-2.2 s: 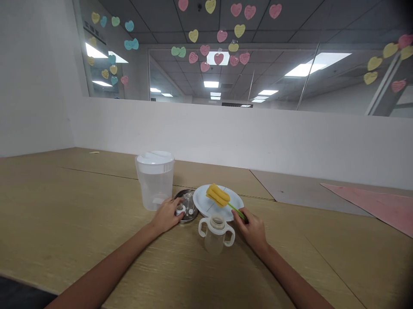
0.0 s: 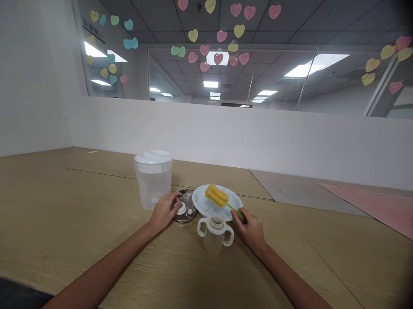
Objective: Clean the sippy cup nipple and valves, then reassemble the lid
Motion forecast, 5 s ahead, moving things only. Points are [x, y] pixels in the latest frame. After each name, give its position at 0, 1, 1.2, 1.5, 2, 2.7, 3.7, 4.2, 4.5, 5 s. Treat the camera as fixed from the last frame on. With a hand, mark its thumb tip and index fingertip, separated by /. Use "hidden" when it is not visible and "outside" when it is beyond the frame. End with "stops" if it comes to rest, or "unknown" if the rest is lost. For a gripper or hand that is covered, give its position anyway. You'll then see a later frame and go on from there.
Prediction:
white lid ring: [181, 208] [181, 208] [181, 207] [179, 211] [181, 207] [181, 203] [182, 199] [181, 199] [183, 208] hidden

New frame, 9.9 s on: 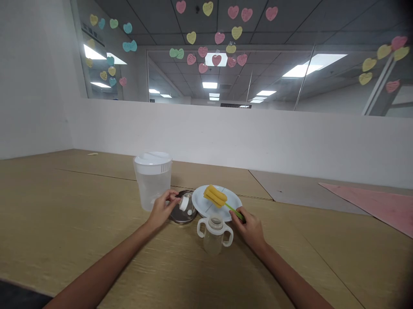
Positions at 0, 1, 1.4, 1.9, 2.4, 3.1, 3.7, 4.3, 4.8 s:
clear sippy cup with white handles: [214, 234] [214, 234] [214, 234] [214, 234] [214, 234] [214, 234] [214, 234] [214, 234] [232, 249]
white lid ring: [184, 203] [184, 203] [181, 202] [177, 211] stops
left hand: [180, 199]/[178, 196] [180, 199]/[178, 195] [180, 202]/[179, 195] [178, 198]/[178, 204] [177, 198]/[179, 205] [179, 202]/[181, 205] [178, 201]/[178, 206] [189, 215]/[194, 205] [231, 277]/[230, 232]

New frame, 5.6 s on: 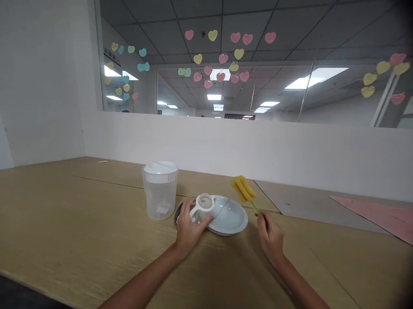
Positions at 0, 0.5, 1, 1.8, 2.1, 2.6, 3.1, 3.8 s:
clear sippy cup with white handles: [201, 210] [195, 209] [209, 223] [205, 222] [229, 248] [225, 245] [224, 249] [224, 249]
yellow sponge brush with green handle: [248, 196] [227, 212] [221, 225] [251, 214] [250, 221] [255, 221] stops
left hand: [210, 216]/[198, 199] [196, 211]/[205, 200] [211, 228]/[224, 227] [216, 232]/[208, 205] [236, 271]/[232, 231] [226, 265]/[225, 229] [193, 215]/[193, 219] [198, 222]/[196, 226]
right hand: [261, 218]/[255, 217] [249, 225]/[243, 219] [239, 232]/[235, 227] [265, 223]/[263, 227] [257, 228]/[256, 233] [257, 223]/[257, 228] [235, 207]/[231, 205] [228, 209]/[224, 209]

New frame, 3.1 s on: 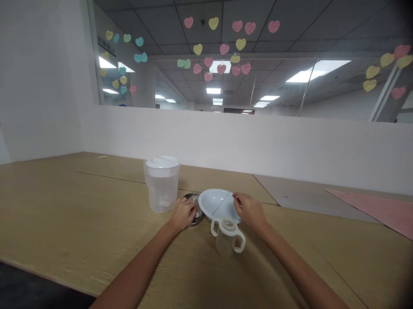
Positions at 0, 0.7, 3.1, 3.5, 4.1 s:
right hand: [236, 199]/[232, 197] [229, 201]/[225, 201] unknown

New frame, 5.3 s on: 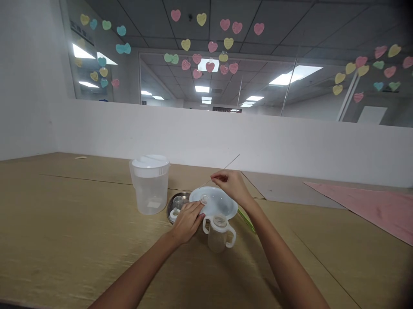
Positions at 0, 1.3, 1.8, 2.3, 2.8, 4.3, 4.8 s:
thin wire straw brush: [225, 168] [217, 178] [217, 178] [217, 178] [218, 178] [218, 190] [213, 195]
right hand: [214, 180]/[210, 179] [216, 187]/[209, 189] [216, 188]/[208, 190] [216, 188]/[209, 190] [217, 188]/[210, 190] [219, 169]/[217, 163] [216, 169]/[218, 192]

